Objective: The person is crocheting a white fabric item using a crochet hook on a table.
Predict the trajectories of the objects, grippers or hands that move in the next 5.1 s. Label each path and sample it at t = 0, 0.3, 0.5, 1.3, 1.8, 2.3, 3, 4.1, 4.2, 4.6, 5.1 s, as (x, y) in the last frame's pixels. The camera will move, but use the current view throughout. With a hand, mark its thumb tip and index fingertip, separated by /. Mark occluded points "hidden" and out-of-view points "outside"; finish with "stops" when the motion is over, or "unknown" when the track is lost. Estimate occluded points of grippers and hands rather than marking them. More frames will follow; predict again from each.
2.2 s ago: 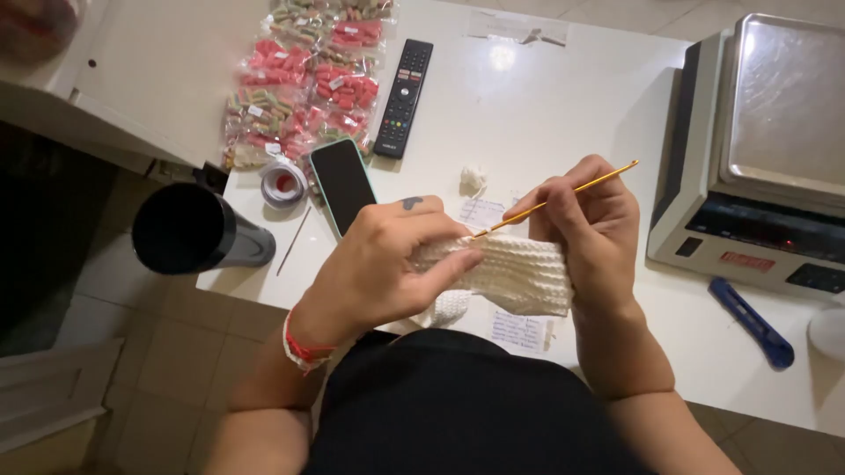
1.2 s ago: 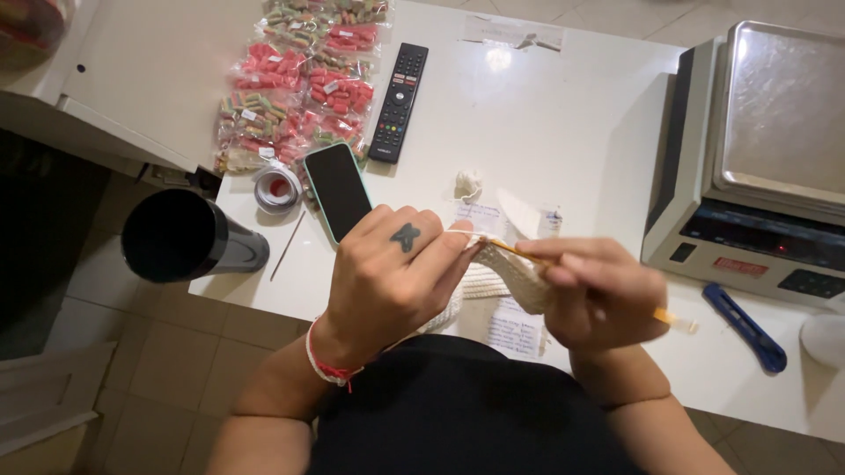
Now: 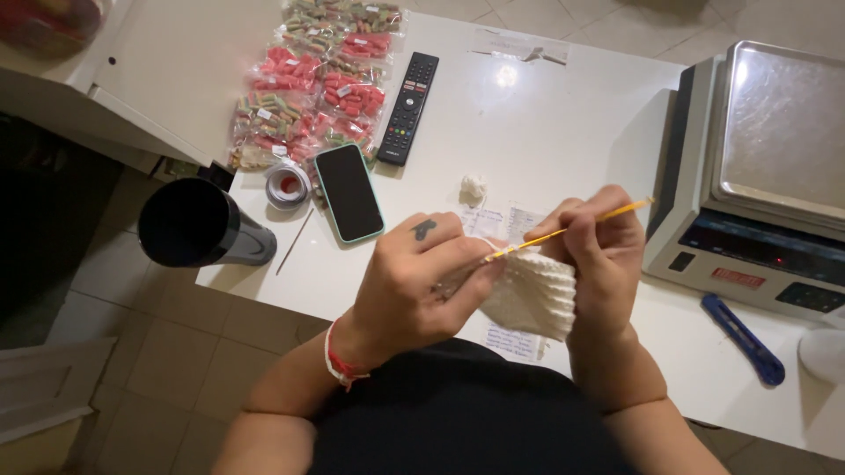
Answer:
gold crochet hook: (568, 231) (571, 275) (551, 271) (591, 251) (539, 237) (585, 223) (593, 297) (589, 228) (583, 229) (568, 289) (557, 240)
white crocheted fabric: (526, 293) (521, 278) (527, 290) (494, 334) (509, 297) (516, 291) (518, 289) (531, 301) (530, 302) (516, 283) (523, 283)
left hand: (498, 254)/(496, 261) (495, 240)/(485, 243) (509, 258)/(516, 249) (485, 312)/(487, 317) (495, 282)/(501, 284) (487, 263)/(483, 261) (489, 254)/(479, 259) (506, 274)/(505, 277) (502, 273)/(502, 276) (493, 238)/(483, 247) (500, 258)/(498, 262)
right hand: (580, 214)/(575, 223) (544, 266)/(551, 269) (534, 276)/(541, 265) (600, 256)/(593, 249) (548, 219)/(539, 229) (587, 209)/(577, 220) (553, 288)/(555, 274) (607, 208)/(592, 221) (606, 208)/(591, 219) (539, 266)/(528, 280) (552, 243)/(559, 239)

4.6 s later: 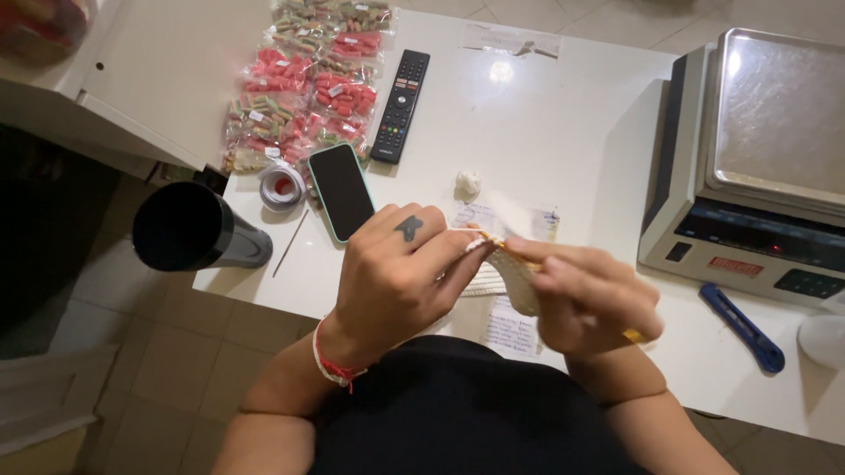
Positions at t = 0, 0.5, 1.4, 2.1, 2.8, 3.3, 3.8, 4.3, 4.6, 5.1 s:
gold crochet hook: (561, 284) (550, 235) (557, 224) (545, 219) (439, 136) (522, 165) (516, 173) (572, 199) (580, 215) (538, 270)
white crocheted fabric: (510, 280) (516, 279) (488, 305) (486, 273) (466, 226) (471, 256) (489, 258) (500, 262) (501, 265) (496, 274)
left hand: (485, 235)/(475, 244) (493, 255)/(490, 259) (481, 286)/(480, 289) (472, 238)/(468, 252) (370, 179)/(366, 217) (474, 213)/(481, 230) (461, 242)/(465, 227) (468, 228)/(469, 228) (468, 225)/(464, 229) (481, 238)/(470, 243)
right hand: (532, 261)/(522, 276) (545, 238)/(552, 234) (557, 212)/(559, 220) (474, 253)/(483, 238) (598, 205)/(593, 197) (490, 182)/(477, 172) (497, 176)/(490, 179) (545, 190)/(558, 192) (547, 197)/(566, 210) (499, 249)/(519, 263)

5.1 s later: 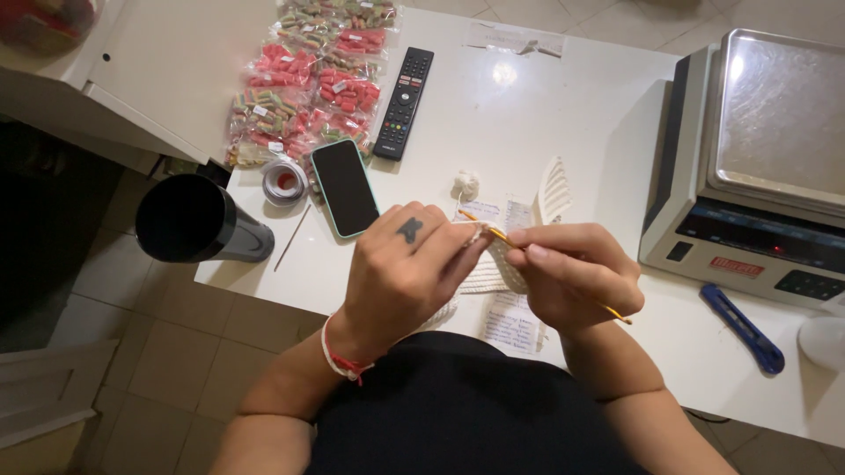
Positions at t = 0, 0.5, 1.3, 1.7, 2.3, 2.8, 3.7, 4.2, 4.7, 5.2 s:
gold crochet hook: (541, 264) (595, 220) (562, 226) (538, 262) (591, 222) (582, 235) (555, 202) (583, 210) (569, 290) (582, 256)
white crocheted fabric: (499, 267) (524, 269) (522, 280) (511, 274) (504, 293) (474, 321) (510, 276) (516, 275) (507, 273) (530, 298)
left hand: (486, 231)/(474, 235) (495, 251)/(494, 254) (490, 248)/(490, 254) (499, 236)/(502, 232) (488, 273)/(495, 280) (468, 297)/(473, 300) (469, 258)/(474, 252) (472, 243)/(471, 243) (480, 238)/(473, 241) (510, 288)/(509, 281)
right hand: (503, 243)/(522, 256) (580, 219)/(590, 214) (553, 215)/(571, 219) (500, 261)/(522, 269) (580, 235)/(591, 222) (574, 247)/(584, 240) (548, 189)/(563, 192) (561, 202)/(578, 205) (518, 270)/(540, 270) (590, 262)/(594, 243)

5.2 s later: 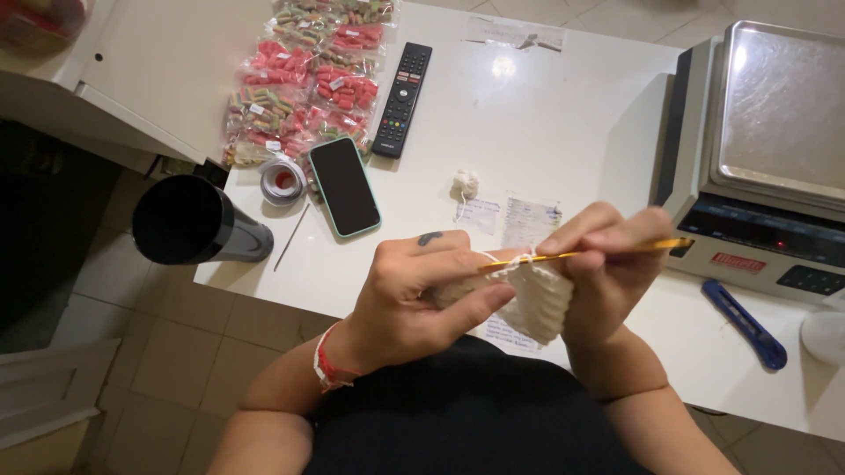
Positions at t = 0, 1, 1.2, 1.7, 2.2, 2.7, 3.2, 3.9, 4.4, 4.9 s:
gold crochet hook: (581, 255) (540, 264) (553, 248) (592, 224) (577, 219) (575, 213) (613, 231) (551, 272) (601, 215) (565, 241)
white crocheted fabric: (528, 298) (518, 280) (526, 285) (493, 306) (488, 304) (522, 285) (526, 280) (520, 283) (535, 288) (518, 277)
left hand: (508, 289)/(507, 282) (500, 243)/(498, 234) (507, 257)/(516, 233) (486, 284)/(490, 285) (478, 278)/(485, 279) (497, 251)/(489, 244) (500, 240)/(481, 240) (513, 253)/(512, 247) (504, 259)/(504, 262) (484, 219)/(470, 230)
right hand: (589, 262)/(593, 241) (508, 264)/(532, 269) (542, 255)/(560, 247) (587, 233)/(597, 223) (580, 213)/(588, 212) (572, 206)/(580, 207) (589, 208)/(605, 223) (523, 270)/(542, 274) (611, 205)/(612, 208) (560, 226)/(582, 233)

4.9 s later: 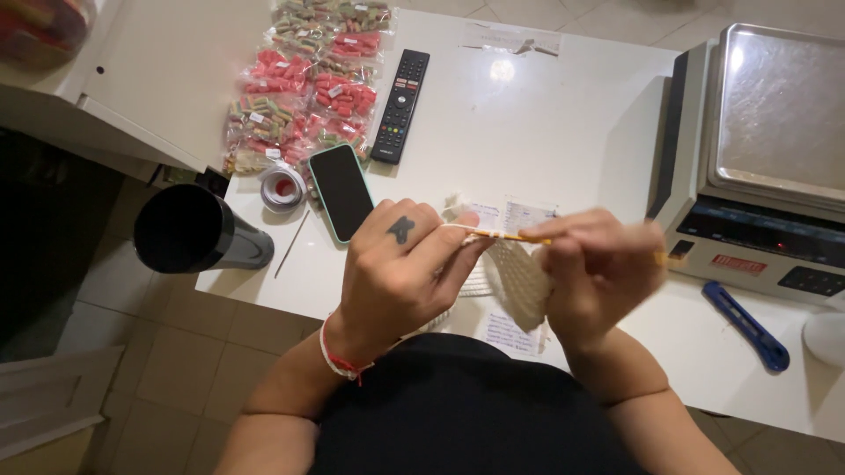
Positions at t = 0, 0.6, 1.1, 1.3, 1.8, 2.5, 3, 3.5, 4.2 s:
gold crochet hook: (561, 245) (577, 233) (584, 237) (569, 230) (568, 215) (610, 232) (586, 248) (606, 244) (598, 231)
white crocheted fabric: (515, 282) (517, 283) (486, 326) (482, 325) (514, 286) (522, 278) (521, 278) (533, 283) (529, 288)
left hand: (481, 225)/(467, 236) (496, 265)/(502, 267) (477, 301)/(482, 299) (480, 298)/(483, 300) (493, 257)/(484, 248) (497, 239)/(477, 242) (501, 240)/(478, 239) (499, 250)/(488, 236) (492, 253)/(489, 239)
right hand: (556, 231)/(578, 237) (567, 236)/(578, 228) (586, 245)/(589, 238) (570, 222)/(582, 220) (564, 207)/(577, 208) (587, 213)/(600, 227) (554, 245)/(573, 245) (587, 243)/(600, 243) (585, 233)/(598, 230)

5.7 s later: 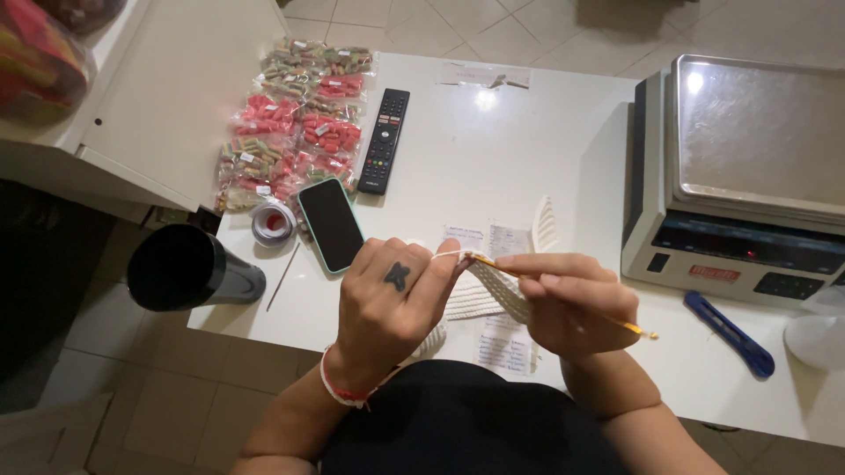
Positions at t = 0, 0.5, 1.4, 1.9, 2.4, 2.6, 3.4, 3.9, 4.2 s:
gold crochet hook: (558, 294) (526, 278) (549, 224) (563, 305) (581, 215) (611, 214) (546, 224) (508, 221) (545, 211)
white crocheted fabric: (491, 290) (511, 312) (647, 302) (640, 294) (537, 271) (542, 271) (472, 311) (474, 278) (495, 282)
left hand: (462, 244)/(455, 258) (471, 276)/(476, 263) unknown
right hand: (517, 284)/(535, 284) (507, 287)/(528, 273) (510, 244)/(516, 237) (518, 288)/(505, 266) (565, 221)/(574, 218) (599, 210)/(605, 214) (541, 219)/(550, 218) (514, 203)/(517, 216) (544, 200)/(544, 213)

